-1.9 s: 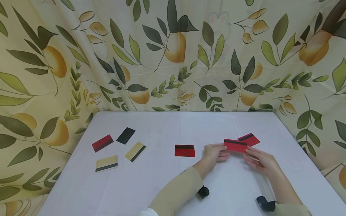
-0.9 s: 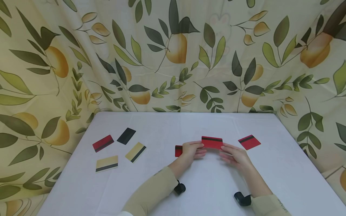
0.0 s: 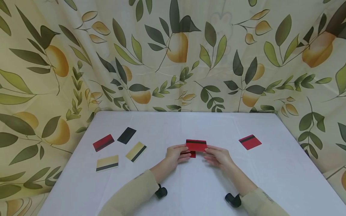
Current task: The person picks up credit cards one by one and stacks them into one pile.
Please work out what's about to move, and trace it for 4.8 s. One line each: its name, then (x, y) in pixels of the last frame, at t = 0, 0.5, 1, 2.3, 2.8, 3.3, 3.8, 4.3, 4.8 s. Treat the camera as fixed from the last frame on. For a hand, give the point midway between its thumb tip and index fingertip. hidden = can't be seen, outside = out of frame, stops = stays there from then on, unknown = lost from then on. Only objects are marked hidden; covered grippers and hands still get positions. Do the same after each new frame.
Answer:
red card with black stripe: (196, 145) (189, 148) (187, 150) stops
left hand: (193, 146) (186, 148) (184, 150) (183, 151) (183, 152) (183, 151) stops
right hand: (213, 146) (205, 149) (202, 150) (200, 152) (200, 152) (200, 152) (200, 152) (201, 151) (206, 149)

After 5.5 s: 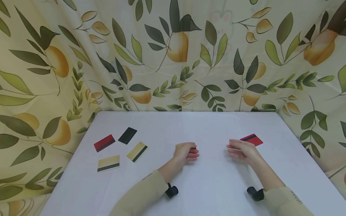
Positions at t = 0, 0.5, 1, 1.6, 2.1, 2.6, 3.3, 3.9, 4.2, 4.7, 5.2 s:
red card with black stripe: (252, 140) (252, 140) (252, 140) (252, 140) (252, 140) (252, 140) (250, 142) (246, 142) (246, 142) (244, 143) (242, 144)
left hand: (202, 145) (214, 144) (225, 142) (234, 139) (243, 139) (245, 138) (244, 141) (240, 140) (238, 140) stops
right hand: (236, 140) (253, 140) (261, 135) (270, 135) stops

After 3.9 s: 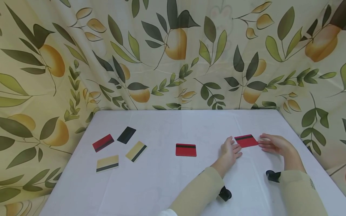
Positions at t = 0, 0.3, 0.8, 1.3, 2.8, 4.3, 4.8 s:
red card with black stripe: (247, 141) (246, 141) (244, 142) (242, 143) (232, 137) (202, 141) (193, 144)
left hand: (240, 139) (238, 138) (235, 137) (236, 139) (228, 138) (199, 143) (190, 146)
right hand: (266, 136) (263, 136) (261, 137) (260, 140) (248, 139) (219, 141) (209, 144)

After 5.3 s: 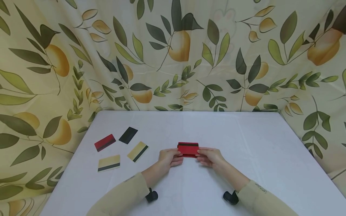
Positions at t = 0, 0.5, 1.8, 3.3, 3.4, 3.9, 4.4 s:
left hand: (185, 150) (184, 151) (184, 151) (176, 147) (172, 145) (148, 141) (127, 148)
right hand: (204, 149) (203, 150) (202, 150) (201, 142) (199, 141) (185, 135) (168, 134)

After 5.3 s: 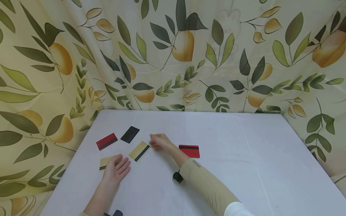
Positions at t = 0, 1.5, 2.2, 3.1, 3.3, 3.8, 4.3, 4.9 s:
gold card with black stripe: (139, 151) (141, 148) (142, 148) (145, 146) (146, 145) (151, 141) (160, 141) (174, 143)
left hand: (126, 154) (132, 149) (132, 149) (141, 148) (142, 146) (148, 144) (157, 143) (170, 145)
right hand: (157, 136) (156, 137) (158, 140) (160, 141) (161, 140) (167, 140) (177, 140) (190, 142)

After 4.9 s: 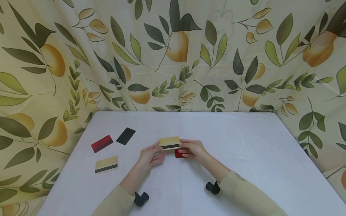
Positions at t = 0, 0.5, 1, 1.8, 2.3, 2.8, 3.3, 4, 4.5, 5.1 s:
gold card with black stripe: (170, 143) (179, 147) (183, 149) (185, 150) stops
left hand: (167, 145) (176, 148) (181, 149) (182, 151) (183, 151) (183, 151) (182, 151) (161, 145) (137, 146) (106, 150)
right hand: (186, 142) (195, 145) (199, 148) (200, 151) (201, 152) (201, 152) (201, 151) (194, 144) (178, 143) (157, 148)

